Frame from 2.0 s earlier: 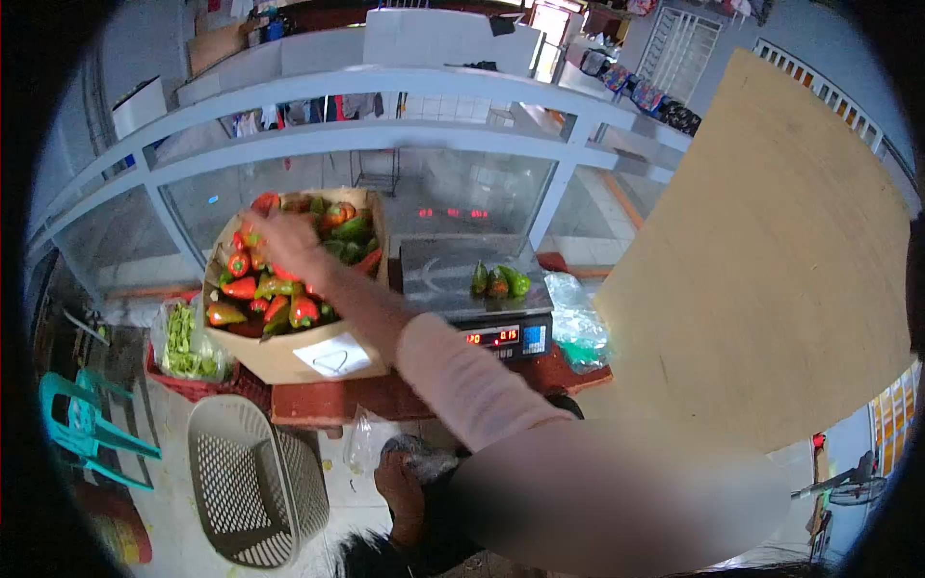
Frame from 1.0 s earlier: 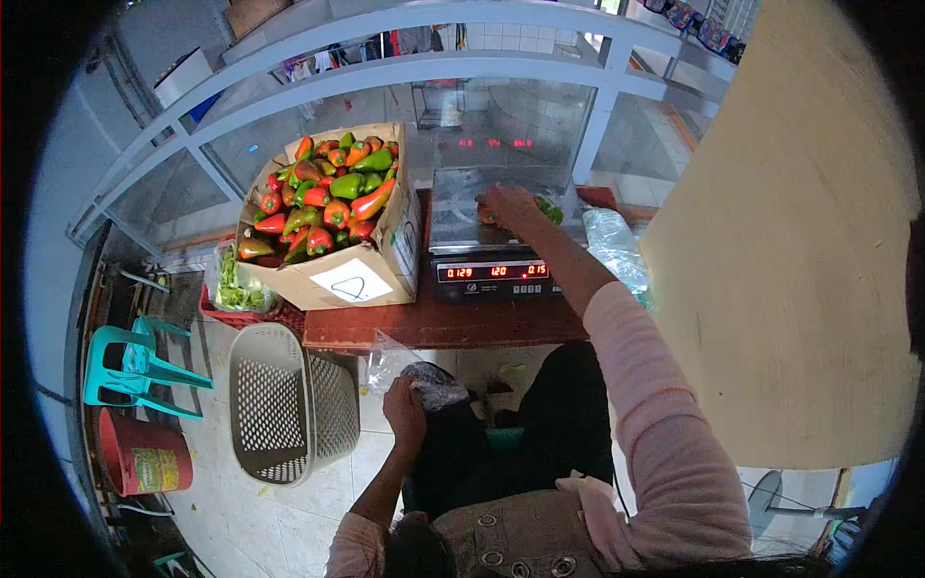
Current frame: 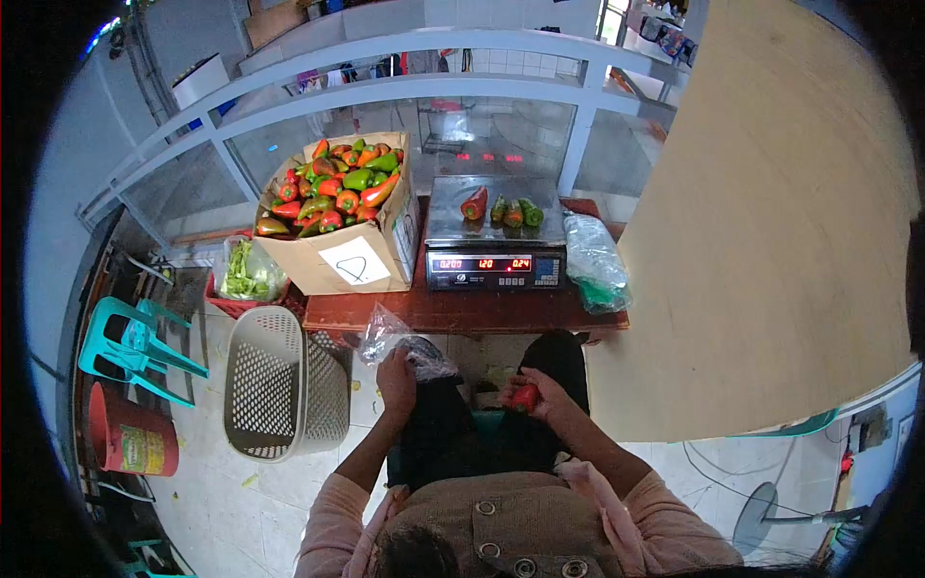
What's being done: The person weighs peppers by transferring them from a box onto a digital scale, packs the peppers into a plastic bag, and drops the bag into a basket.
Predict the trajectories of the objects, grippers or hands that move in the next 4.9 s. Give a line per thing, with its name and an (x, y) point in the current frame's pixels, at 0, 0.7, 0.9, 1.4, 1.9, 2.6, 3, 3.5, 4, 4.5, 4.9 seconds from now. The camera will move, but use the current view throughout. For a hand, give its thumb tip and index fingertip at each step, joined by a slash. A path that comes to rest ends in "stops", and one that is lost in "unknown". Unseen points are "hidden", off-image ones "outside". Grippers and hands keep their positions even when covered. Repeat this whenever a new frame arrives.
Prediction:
bright red pepper: (525, 396) hidden hidden hidden hidden hidden (495, 351) (369, 178) (342, 206) stops
slim green pepper: (499, 211) hidden hidden hidden (485, 295) (487, 319) (487, 332) (367, 135) (352, 159) stops
green-orange pepper: (513, 214) (513, 214) (513, 214) (503, 212) (496, 209) (496, 209) (496, 209) (496, 209) (488, 213) (478, 217) (470, 221)
right hand: (522, 369)/(514, 377) (477, 214)/(483, 207) (472, 220)/(483, 213) (503, 230)/(502, 226) (495, 252)/(487, 227) (482, 314)/(485, 299) (489, 310)/(485, 316) (360, 138)/(374, 126) (459, 203)/(476, 186) (461, 222)/(464, 198) (469, 211)/(470, 192)

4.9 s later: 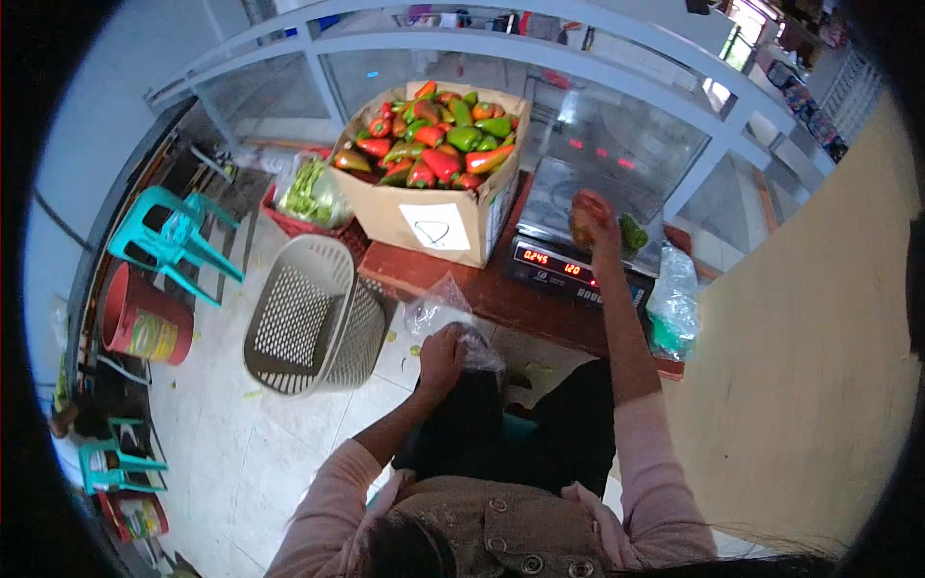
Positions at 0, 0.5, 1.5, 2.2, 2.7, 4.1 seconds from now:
clear plastic bag: (447, 318) (515, 343) (519, 291) (472, 337) (554, 294) (569, 397)
large dark red pepper: (588, 211) (573, 345) (593, 335) (556, 342) (593, 304) (564, 376)
green-orange pepper: (581, 230) (558, 377) (582, 366) (551, 374) (567, 329) (543, 402)
left hand: (463, 343)/(460, 335) (512, 326)/(511, 317) (574, 360)/(571, 347) (569, 342)/(579, 330) (560, 371)/(553, 366) (611, 448)/(617, 438)
right hand: (582, 217)/(588, 195) (599, 396)/(590, 339) (623, 343)/(601, 314) (584, 345)/(557, 323) (632, 327)/(601, 293) (561, 393)/(570, 364)

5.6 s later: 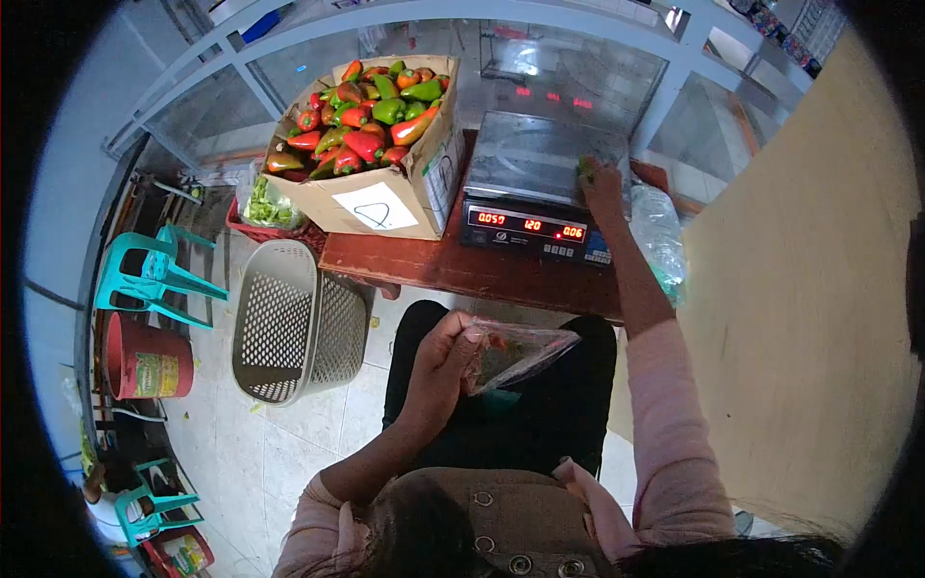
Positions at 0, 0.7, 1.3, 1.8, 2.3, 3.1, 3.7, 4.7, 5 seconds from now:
clear plastic bag: (513, 354) (521, 373) (486, 359) (489, 367) (505, 375) (505, 378) (517, 360) (507, 286) (547, 335)
large dark red pepper: (494, 344) hidden hidden hidden hidden hidden (533, 353) (541, 307) (567, 359)
green-orange pepper: hidden hidden hidden hidden hidden hidden hidden (509, 307) (527, 368)
plump green pepper: (585, 169) (558, 342) hidden hidden hidden hidden (504, 356) hidden hidden
left hand: (474, 326)/(480, 345) (531, 311)/(532, 319) (538, 333)/(536, 342) (555, 344)/(549, 350) (570, 373)/(564, 372) (581, 391)/(575, 389) (559, 363)/(548, 357) (532, 339)/(532, 267) (552, 291)/(558, 310)
right hand: (583, 173)/(588, 153) (553, 368)/(547, 324) (530, 351)/(537, 324) (540, 388)/(548, 364) (555, 377)/(557, 364) (551, 402)/(555, 384) (510, 363)/(519, 342) (480, 234)/(500, 221) (519, 158)/(538, 148)

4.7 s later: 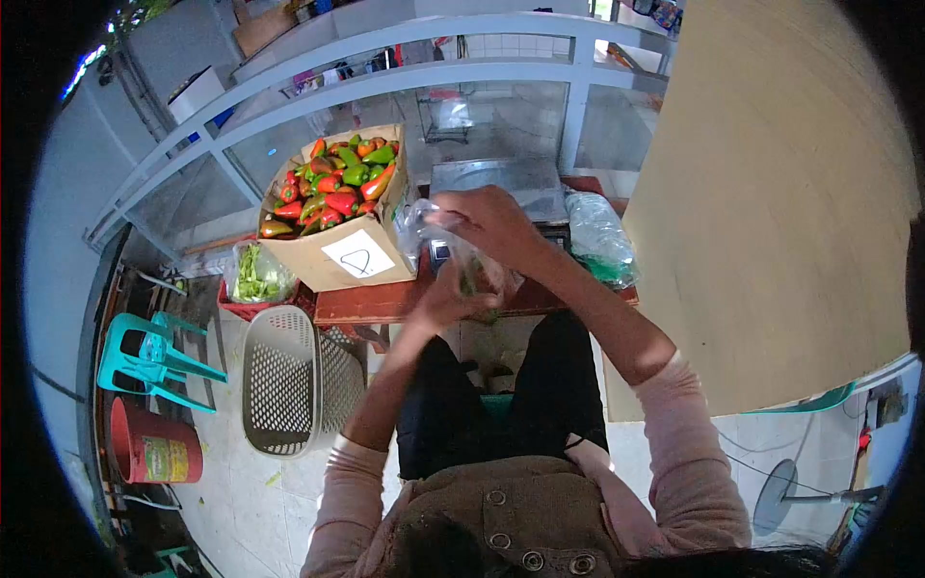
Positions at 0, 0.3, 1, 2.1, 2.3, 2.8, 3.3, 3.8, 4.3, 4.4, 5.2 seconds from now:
clear plastic bag: (465, 263) (506, 296) (487, 312) (453, 343) (495, 351) (478, 269) (485, 294) (523, 259) (504, 300) stops
large dark red pepper: (494, 273) (527, 311) (496, 310) (458, 352) (519, 359) hidden hidden hidden hidden hidden hidden
green-orange pepper: (471, 279) (498, 326) hidden (436, 364) (468, 372) (493, 266) hidden hidden hidden hidden hidden
plump green pepper: hidden hidden hidden hidden hidden (470, 275) (478, 307) (518, 286) (498, 318) stops
left hand: (496, 304)/(485, 257) (502, 264)/(512, 282) (477, 285)/(476, 274) (448, 336)/(448, 317) (486, 323)/(483, 309) (459, 228)/(455, 235) (473, 271)/(469, 266) (511, 270)/(503, 254) (509, 276)/(506, 264) (501, 268)/(494, 261) (502, 271)/(501, 267)
right hand: (436, 221)/(449, 214) (453, 173)/(465, 165) (466, 258)/(458, 247) (549, 297)/(546, 290) (553, 258)/(553, 246) (456, 305)/(443, 312) (520, 264)/(519, 255) (602, 253)/(594, 249) (525, 280)/(520, 257) (524, 279)/(517, 250) (540, 275)/(538, 286)

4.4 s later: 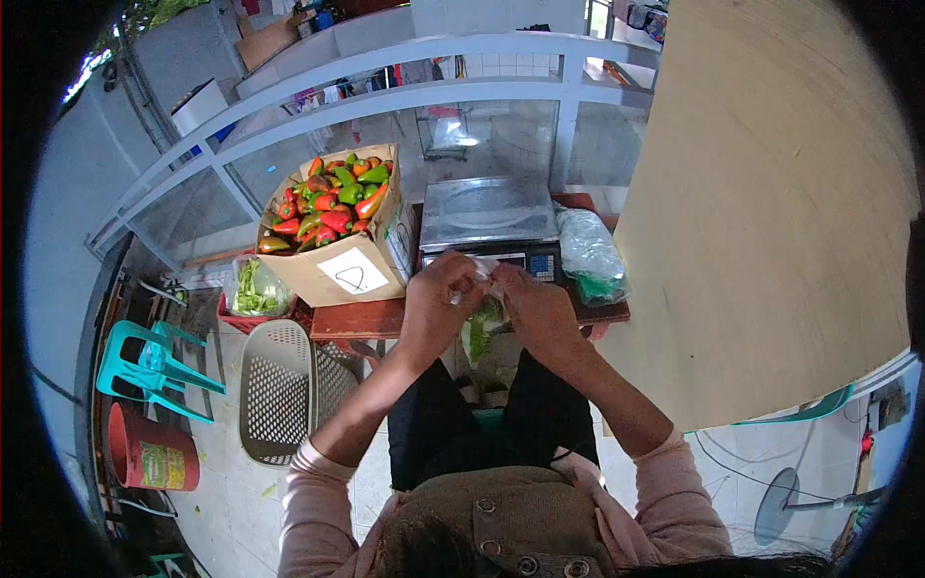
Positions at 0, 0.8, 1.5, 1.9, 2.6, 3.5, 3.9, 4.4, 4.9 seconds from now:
clear plastic bag: (484, 318) (488, 318) (545, 314) (490, 343) (471, 325) (485, 312) (533, 353) (480, 324) (509, 311)
large dark red pepper: hidden hidden hidden (476, 358) (475, 336) (501, 359) (519, 375) hidden hidden
plump green pepper: (478, 334) (481, 332) (551, 313) (509, 337) (470, 291) (495, 298) (546, 346) hidden hidden
left hand: (482, 285)/(475, 278) (482, 288)/(481, 284) (509, 281)/(503, 273) (479, 332)/(478, 321) (467, 305)/(462, 301) (477, 308)/(471, 306) (524, 344)/(520, 329) (479, 305)/(473, 304) (506, 297)/(501, 291)
right hand: (505, 295)/(498, 267) (517, 291)/(517, 302) (489, 292)/(470, 298) (505, 313)/(510, 314) (487, 320)/(496, 321) (493, 315)/(495, 322) (540, 308)/(526, 313) (485, 313)/(479, 307) (519, 284)/(520, 292)

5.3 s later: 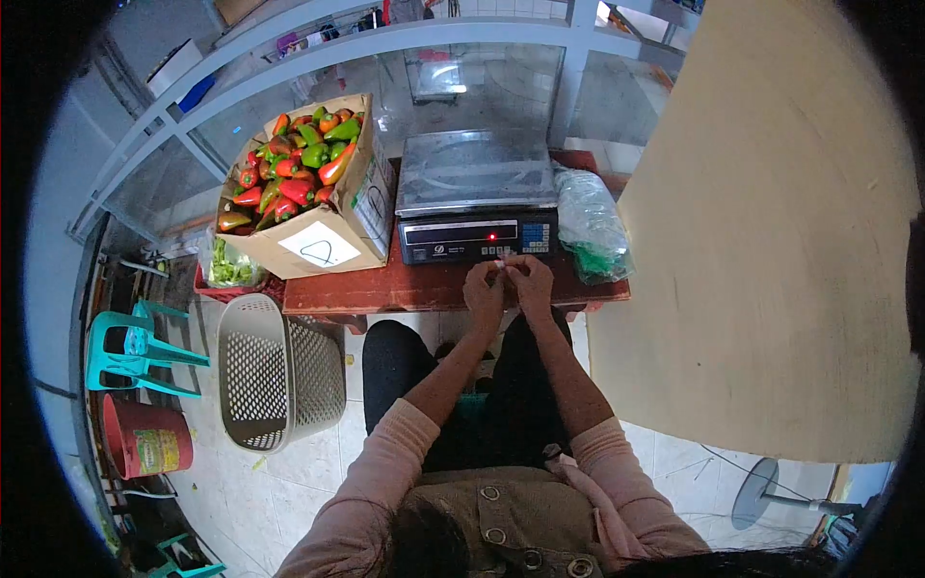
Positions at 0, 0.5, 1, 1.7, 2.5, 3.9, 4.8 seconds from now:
clear plastic bag: (507, 283) (485, 273) (488, 285) (500, 287) (503, 286) (456, 336) (471, 452)
large dark red pepper: hidden hidden hidden hidden hidden (438, 315) (433, 375)
plump green pepper: hidden (476, 268) hidden hidden hidden (459, 340) (488, 491)
left hand: (502, 276)/(496, 268) (497, 291)/(493, 266) (482, 285)/(481, 267) (494, 275)/(488, 271) (496, 278)/(490, 273) (423, 282)/(428, 278) (425, 478)/(444, 474)
right hand: (510, 266)/(510, 262) (503, 269)/(504, 260) (497, 269)/(501, 267) (495, 270)/(499, 272) (502, 268)/(504, 268) (462, 302)/(457, 298) (457, 475)/(448, 459)

